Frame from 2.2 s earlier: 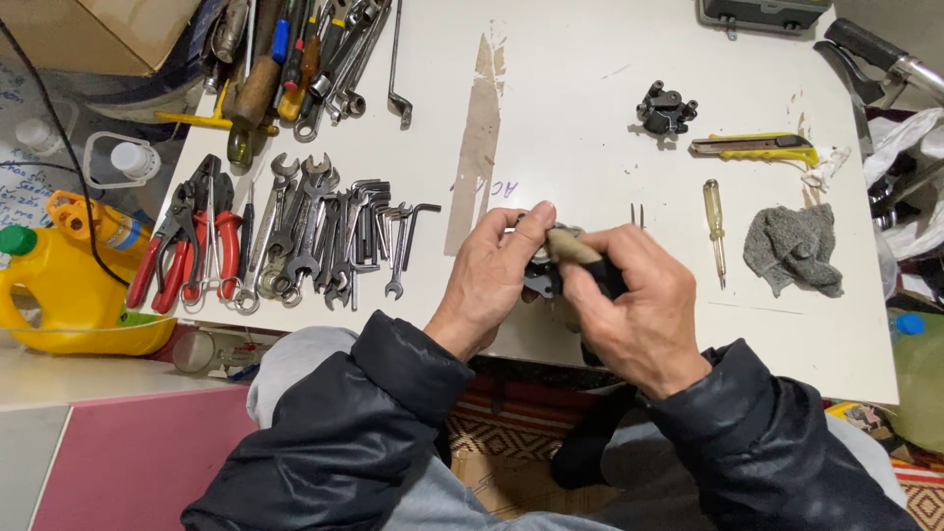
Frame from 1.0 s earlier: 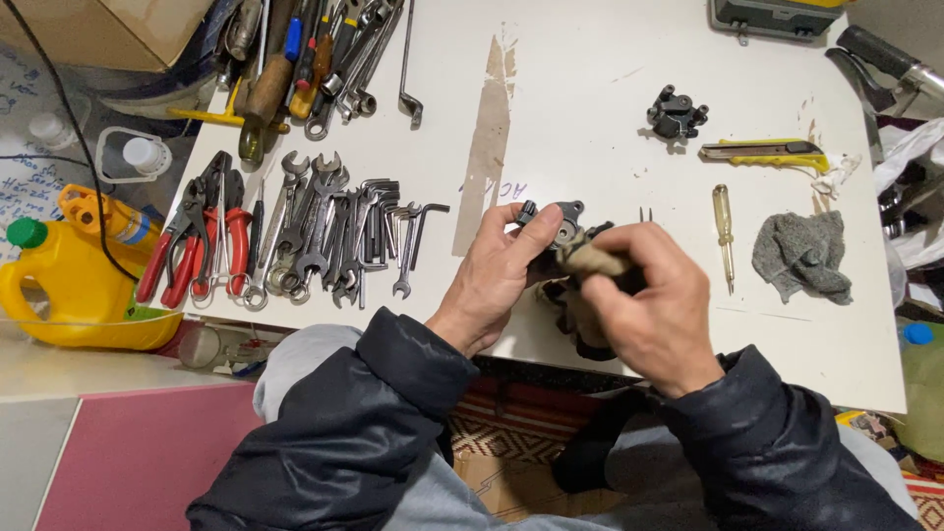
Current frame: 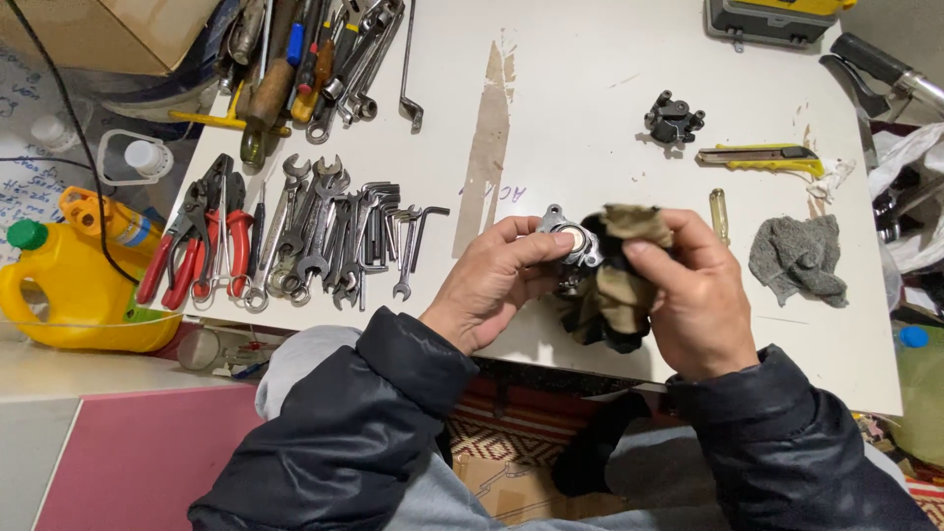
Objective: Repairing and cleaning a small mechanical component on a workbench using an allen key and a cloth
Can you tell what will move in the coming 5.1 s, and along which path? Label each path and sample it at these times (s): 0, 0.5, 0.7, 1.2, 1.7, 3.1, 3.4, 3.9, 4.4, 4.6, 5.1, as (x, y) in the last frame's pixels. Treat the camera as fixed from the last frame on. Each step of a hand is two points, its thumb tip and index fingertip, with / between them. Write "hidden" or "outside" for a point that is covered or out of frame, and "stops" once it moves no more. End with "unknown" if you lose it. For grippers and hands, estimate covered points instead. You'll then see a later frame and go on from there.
black metal brake caliper: (569, 248) (564, 249) (545, 253) (551, 246) (548, 254) (541, 268) (552, 272) (554, 267) (545, 236) (558, 237) (553, 241)
khaki and black cloth: (619, 277) (628, 271) (588, 283) (604, 277) (598, 281) (591, 297) (589, 291) (591, 303) (596, 313) (598, 305) (579, 300)
left hand: (569, 239)/(552, 227) (555, 226)/(557, 228) (550, 214)/(563, 226) (536, 206)/(553, 227) (547, 210)/(559, 246) (551, 216)/(567, 257) (557, 213)/(571, 253) (561, 209)/(565, 250) (528, 183)/(551, 226) (546, 195)/(561, 228) (545, 211)/(559, 228)
right hand: (621, 243)/(628, 218) (641, 218)/(638, 197) (584, 272)/(588, 244) (613, 241)/(619, 216) (606, 235)/(605, 232) (583, 273)/(573, 264) (582, 248)/(580, 237) (592, 261)/(583, 237) (598, 274)/(590, 254) (604, 259)/(603, 244) (585, 260)/(589, 245)

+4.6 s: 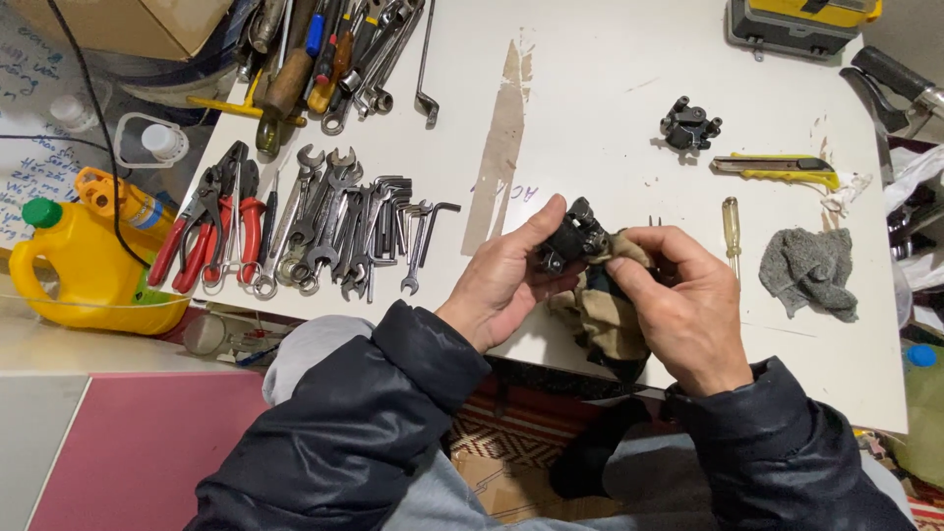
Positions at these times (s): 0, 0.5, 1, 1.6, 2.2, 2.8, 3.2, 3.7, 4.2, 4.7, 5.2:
black metal brake caliper: (571, 237) (565, 242) (561, 246) (554, 247) (551, 250) (563, 262) (561, 260) (565, 262) (553, 261) (550, 257) (556, 267)
khaki and black cloth: (608, 307) (590, 301) (598, 299) (607, 290) (600, 296) (586, 305) (588, 304) (585, 305) (596, 320) (602, 312) (589, 310)
left hand: (562, 195)/(574, 229) (559, 211)/(572, 229) (559, 199)/(580, 225) (538, 195)/(569, 232) (536, 195)/(564, 238) (550, 209)/(575, 238) (540, 206)/(566, 238) (545, 205)/(565, 253) (539, 220)/(559, 243) (528, 197)/(562, 238) (548, 200)/(568, 238)
right hand: (616, 262)/(616, 246) (597, 262)/(602, 247) (598, 262)/(609, 246) (620, 241)/(623, 225) (618, 250)/(632, 232) (602, 251)/(595, 245) (601, 244)/(598, 239) (603, 247)/(593, 239) (599, 275)/(591, 270) (620, 261)/(620, 253) (603, 260)/(601, 249)

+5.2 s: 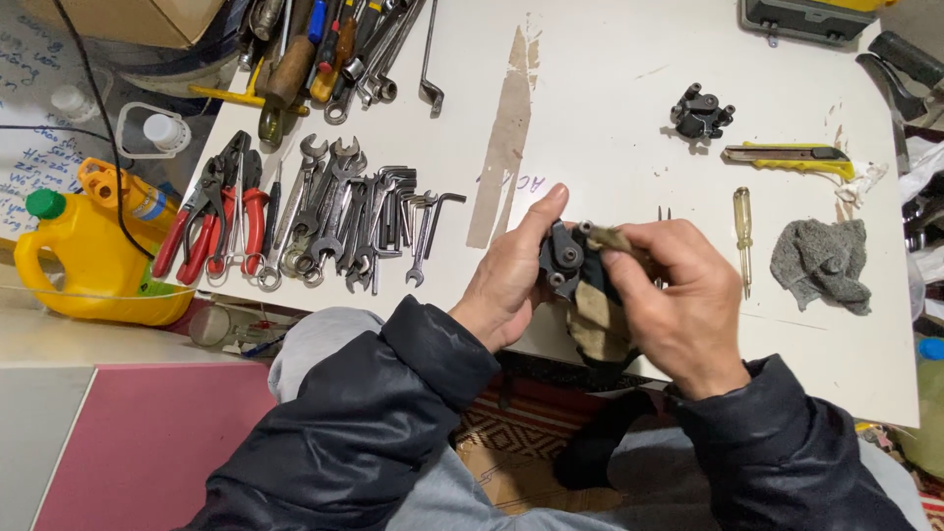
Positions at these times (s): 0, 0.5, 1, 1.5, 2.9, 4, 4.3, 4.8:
black metal brake caliper: (565, 258) (572, 265) (559, 250) (554, 247) (573, 275) (568, 277) (582, 270) (582, 237)
khaki and black cloth: (599, 302) (603, 302) (582, 315) (583, 289) (617, 283) (608, 295) (636, 270) (610, 294)
left hand: (558, 190)/(577, 229) (576, 192)/(593, 238) (545, 177)/(570, 222) (531, 184)/(568, 211) (589, 207)/(607, 246) (585, 213)/(608, 254) (587, 206)/(590, 242) (599, 218)/(584, 208)
right hand: (614, 252)/(612, 240) (620, 241)/(620, 229) (579, 278)/(580, 259) (578, 281)/(565, 281) (618, 255)/(621, 226) (604, 270)/(608, 248) (672, 213)/(662, 206) (607, 258)/(611, 241)

